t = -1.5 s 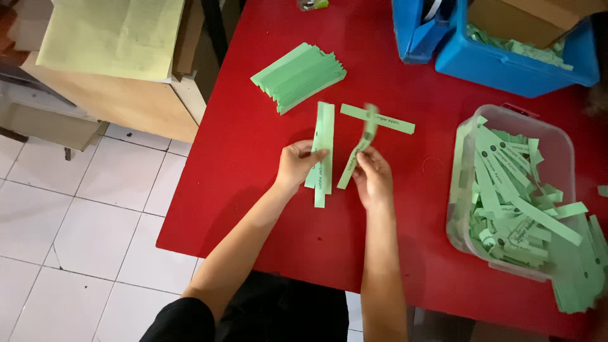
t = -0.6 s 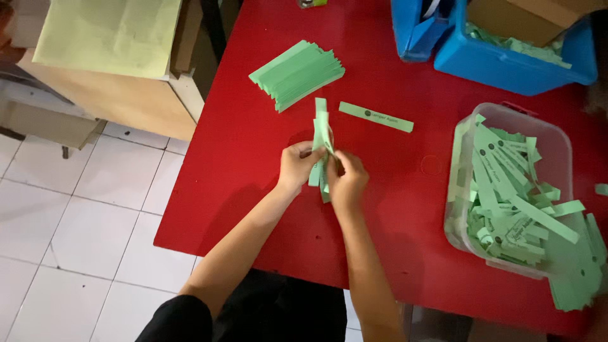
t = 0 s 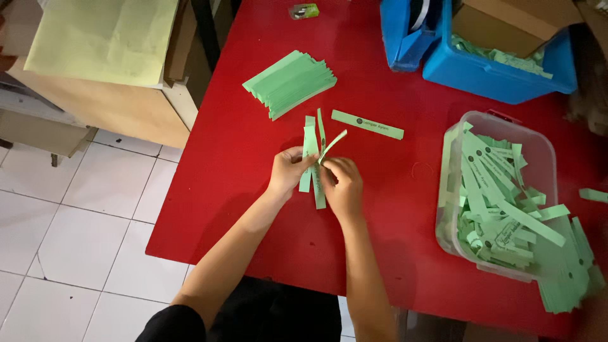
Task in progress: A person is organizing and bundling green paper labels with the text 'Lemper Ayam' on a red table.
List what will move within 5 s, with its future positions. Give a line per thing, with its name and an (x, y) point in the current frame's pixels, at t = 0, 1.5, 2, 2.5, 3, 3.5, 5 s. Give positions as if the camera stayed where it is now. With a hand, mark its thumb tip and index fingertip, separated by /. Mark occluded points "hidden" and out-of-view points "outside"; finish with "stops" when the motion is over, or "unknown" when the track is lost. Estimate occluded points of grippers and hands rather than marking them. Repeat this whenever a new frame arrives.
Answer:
bunch of green printed paper labels: (313, 158) (327, 164) (321, 159) (320, 159) (326, 161) (329, 161) (324, 157)
right hand: (323, 169)/(322, 167) (328, 165)/(338, 170) (315, 177)/(327, 172) (317, 172)/(320, 170) (337, 166)/(338, 162) (329, 168)/(334, 161) (332, 163)/(335, 157)

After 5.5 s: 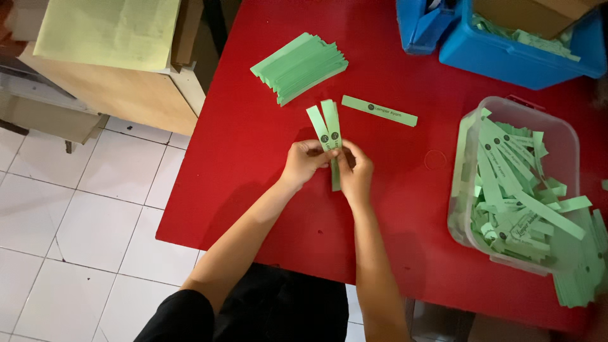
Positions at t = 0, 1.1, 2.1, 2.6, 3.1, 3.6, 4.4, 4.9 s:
bunch of green printed paper labels: (332, 143) (338, 149) (344, 146) (341, 143) (344, 141) (363, 127) (384, 112) (384, 113)
left hand: (341, 157)/(336, 151) (311, 146)/(316, 143) (309, 149)/(322, 148) (308, 149)/(317, 146) (307, 145)/(315, 143) (326, 126)/(329, 117) (361, 101)/(364, 91) (361, 95)/(363, 100)
right hand: (337, 154)/(340, 144) (353, 160)/(351, 152) (374, 163)/(373, 139) (375, 157)/(370, 145) (378, 155)/(373, 146) (401, 142)/(398, 134) (414, 116)/(410, 107) (398, 123)/(399, 118)

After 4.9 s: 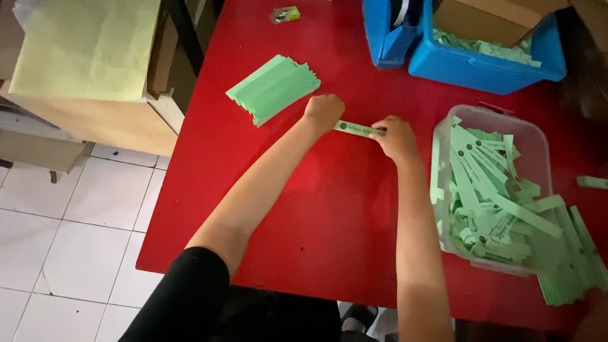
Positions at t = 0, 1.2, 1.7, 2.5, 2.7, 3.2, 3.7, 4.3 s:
bunch of green printed paper labels: (357, 129) (356, 133) (354, 135) (317, 208) (316, 213) (309, 208) (303, 208) (300, 205)
flat stack of green Lemper Ayam labels: hidden (357, 128) (355, 131) (321, 197) (320, 201) (313, 198) (310, 200) hidden
left hand: (333, 113)/(336, 117) (334, 134)/(337, 117) (335, 134)/(338, 126) (287, 209)/(292, 203) (287, 210)/(292, 206) (284, 211)/(288, 203) (285, 213)/(290, 198) (285, 212)/(295, 192)
right hand: (372, 137)/(373, 132) (364, 147)/(371, 132) (367, 145)/(369, 132) (332, 221)/(336, 198) (328, 231)/(332, 193) (318, 204)/(317, 191) (319, 212)/(316, 199) (314, 215)/(313, 199)

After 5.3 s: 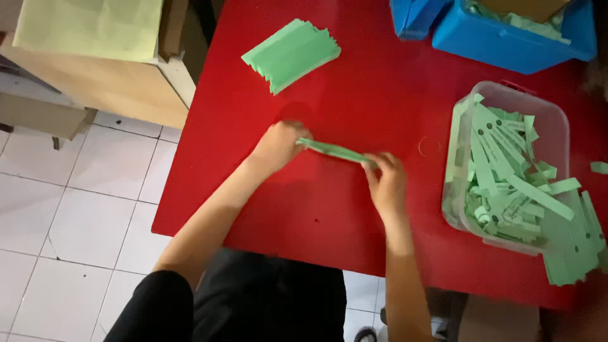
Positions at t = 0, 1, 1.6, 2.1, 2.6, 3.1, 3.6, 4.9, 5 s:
bunch of green printed paper labels: (333, 151) (329, 149) (332, 152) (332, 151) (333, 151) (330, 154) (331, 152) (371, 111) (373, 109)
left hand: (304, 154)/(307, 150) (298, 151)/(301, 147) (298, 151)/(301, 147) (296, 151)/(300, 146) (297, 153)/(300, 148) (293, 155)/(292, 147) (294, 149)/(292, 142) (344, 107)/(337, 102) (345, 105)/(336, 104)
right hand: (363, 170)/(366, 165) (366, 164)/(362, 156) (368, 168)/(367, 157) (368, 168)/(369, 159) (369, 166)/(371, 160) (366, 167)/(368, 163) (367, 170)/(369, 166) (399, 123)/(398, 118) (401, 118)/(400, 114)

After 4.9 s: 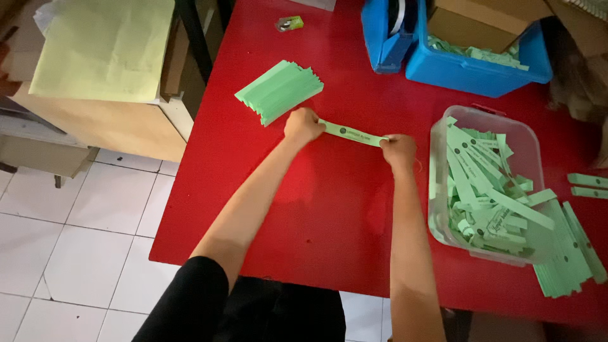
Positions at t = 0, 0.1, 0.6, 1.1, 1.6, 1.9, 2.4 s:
left hand: (328, 132)/(322, 128) (329, 131)/(321, 129) (330, 125)/(326, 107) (341, 136)/(348, 113) (334, 130)/(341, 119) stops
right hand: (380, 144)/(379, 140) (382, 140)/(381, 137) (380, 135)/(384, 128) (368, 137)/(368, 120) (368, 140)/(368, 129) stops

